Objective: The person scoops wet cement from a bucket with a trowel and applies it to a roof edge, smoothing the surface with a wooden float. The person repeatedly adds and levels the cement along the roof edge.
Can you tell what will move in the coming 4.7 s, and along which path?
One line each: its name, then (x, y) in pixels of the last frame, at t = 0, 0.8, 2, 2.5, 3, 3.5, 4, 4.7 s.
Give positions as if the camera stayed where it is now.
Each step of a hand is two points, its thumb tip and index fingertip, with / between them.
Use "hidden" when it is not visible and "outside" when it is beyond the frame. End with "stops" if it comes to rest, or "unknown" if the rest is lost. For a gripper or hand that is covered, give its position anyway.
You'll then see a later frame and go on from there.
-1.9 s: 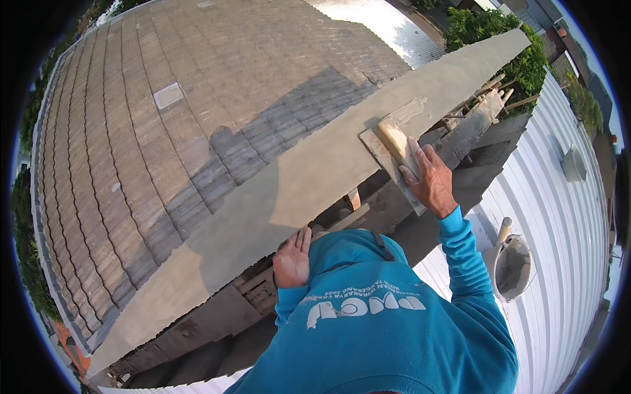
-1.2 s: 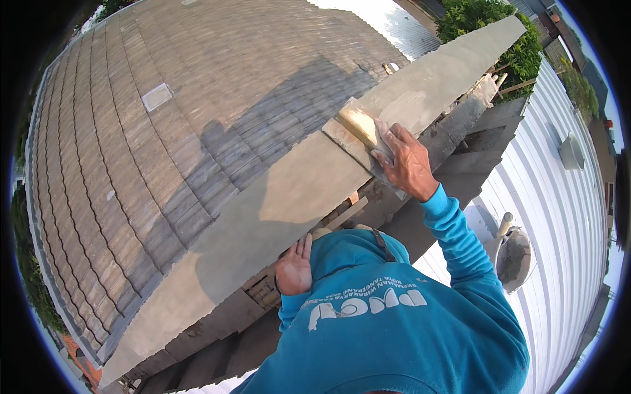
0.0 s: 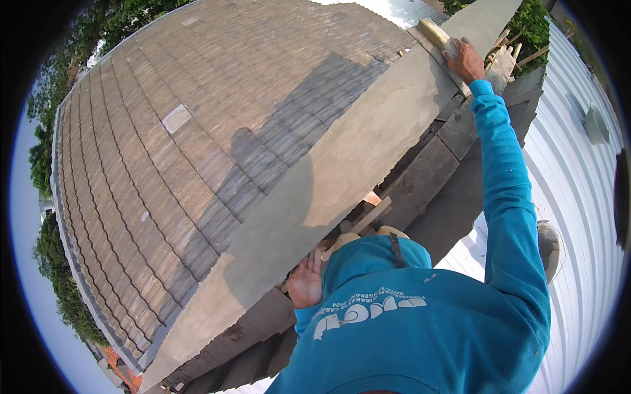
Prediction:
rectangular wooden float: (441, 54) (285, 248) (434, 215) (418, 209) (446, 173) (541, 212) (552, 242) (548, 256)
pointed steel trowel with wooden handle: (527, 233) (527, 233) (527, 233) (527, 233) (529, 239) (529, 279) (533, 301) (523, 297)
left hand: (297, 266)/(296, 248) (295, 260)/(297, 243) (368, 235)/(378, 234) (397, 229)/(404, 214) (432, 194)/(438, 176) (539, 204)/(534, 208) (555, 242)/(545, 240) (547, 262)/(541, 249)
right hand: (444, 52)/(451, 41) (296, 256)/(285, 229) (439, 225)/(428, 210) (476, 210)/(463, 189) (533, 234)/(530, 224) (526, 301)/(526, 294) (525, 320)/(535, 316) (519, 315)/(521, 310)

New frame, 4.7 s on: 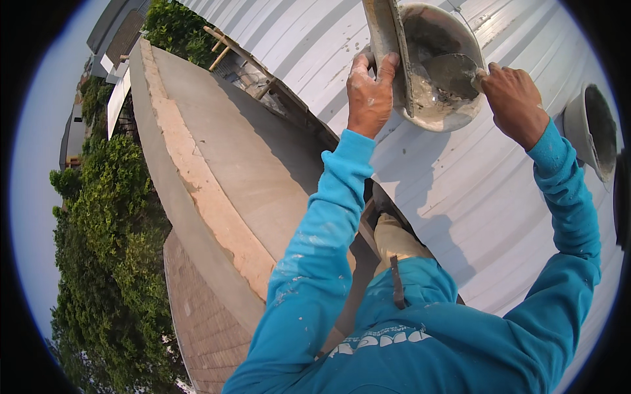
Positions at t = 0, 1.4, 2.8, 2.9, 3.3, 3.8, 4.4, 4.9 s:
rectangular wooden float: (391, 44) (325, 58) (355, 74) (346, 87) (301, 176) (278, 217) (291, 247) (303, 188)
pointed steel trowel with wooden handle: (471, 79) (461, 72) (457, 73) (444, 81) (435, 70) (441, 82) stops
left hand: (396, 55)/(384, 56) (324, 84)/(335, 66) (344, 107)/(359, 90) (342, 125)/(356, 106) (296, 211)/(307, 191) (294, 247)/(291, 223) (288, 282)/(296, 257) (331, 317)/(336, 301)
right hand: (500, 91)/(493, 87) (507, 114)/(496, 82) (502, 94)/(495, 69) (478, 82)/(480, 68) (456, 65)/(450, 39) (436, 34)/(431, 14) (313, 233)/(294, 237) (324, 202)/(308, 188)

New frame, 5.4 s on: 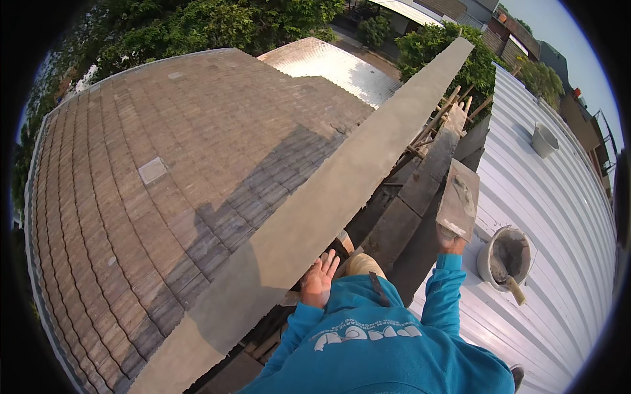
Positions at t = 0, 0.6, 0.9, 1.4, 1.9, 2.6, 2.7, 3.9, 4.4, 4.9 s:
rectangular wooden float: (459, 199) (456, 124) (448, 89) (398, 128) (436, 85) (431, 87) (431, 86) (313, 230) (438, 87) (421, 103)
left hand: (317, 260)/(321, 254) (319, 267)/(318, 251) (319, 268)/(315, 253) (316, 273)/(308, 257) (316, 273)/(308, 258) (318, 278)/(309, 266) (317, 277)/(309, 264) (314, 267)/(314, 253) (291, 299)/(282, 287) (291, 301)/(283, 290)
right hand: (468, 213)/(463, 200) (464, 134)/(457, 128) (451, 87)/(450, 88) (409, 131)/(411, 113) (435, 77)/(440, 84) (426, 78)/(434, 83) (425, 80)/(430, 82) (313, 237)/(325, 213) (435, 78)/(441, 77) (419, 96)/(423, 92)

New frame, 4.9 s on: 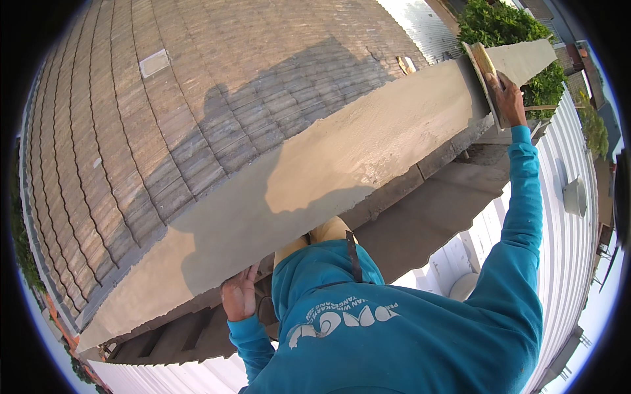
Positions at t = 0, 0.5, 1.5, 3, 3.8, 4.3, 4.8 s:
rectangular wooden float: (487, 84) (336, 167) (508, 80) (440, 92) (179, 303) (503, 80) (480, 79)
left hand: (239, 271)/(234, 253) (247, 271)/(248, 252) (212, 282)/(210, 268) (216, 288)/(210, 270) (220, 282)/(217, 263) (213, 284)/(214, 269) (213, 292)/(214, 289)
right hand: (489, 76)/(495, 73) (334, 163)/(358, 138) (522, 84)/(511, 77) (445, 91)/(451, 78) (179, 309)/(173, 285) (507, 75)/(505, 76) (483, 74)/(487, 71)

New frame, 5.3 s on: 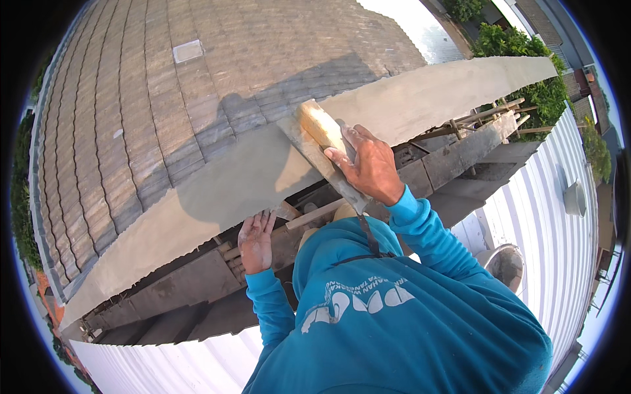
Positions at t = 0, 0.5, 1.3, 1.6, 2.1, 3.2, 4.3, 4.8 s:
rectangular wooden float: (325, 150) (267, 163) (508, 77) (474, 71) (272, 168) (404, 95) (469, 77) (265, 197)
left hand: (257, 230)/(260, 216) (256, 223)/(253, 205) (252, 226)/(251, 222) (255, 229)/(255, 224) (257, 224)/(259, 212) (250, 228)/(248, 222) (250, 233)/(248, 228) (249, 219)/(250, 206)
right hand: (331, 152)/(345, 134) (259, 162)/(261, 157) (512, 72)/(510, 72) (477, 67)/(475, 65) (274, 168)/(282, 142) (410, 102)/(418, 84) (472, 73)/(474, 70) (269, 199)/(268, 172)

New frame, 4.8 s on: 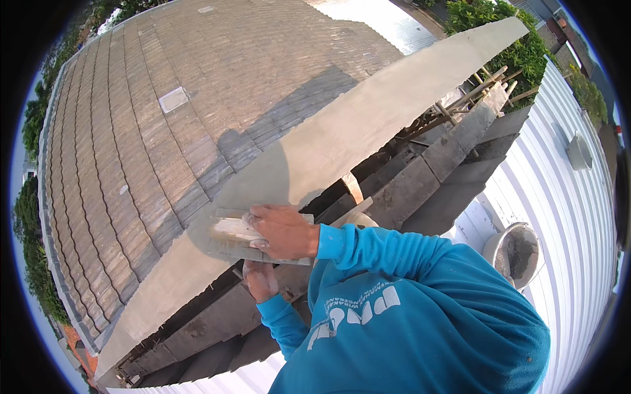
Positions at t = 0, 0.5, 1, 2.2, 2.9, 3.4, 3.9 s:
rectangular wooden float: (254, 237) (469, 55) (473, 39) (365, 125) (235, 251) (441, 84) (481, 54)
left hand: (252, 257)/(251, 245) (254, 263)/(253, 258) (251, 273)/(249, 262) (268, 252)/(262, 242) (263, 270)/(252, 260) (245, 266)/(234, 260) (238, 272)/(231, 262)
right hand: (258, 238)/(253, 215) (471, 49)/(472, 57) (471, 33)/(481, 42) (348, 118)/(378, 120) (217, 255)/(250, 248) (457, 88)/(445, 85) (486, 52)/(480, 50)

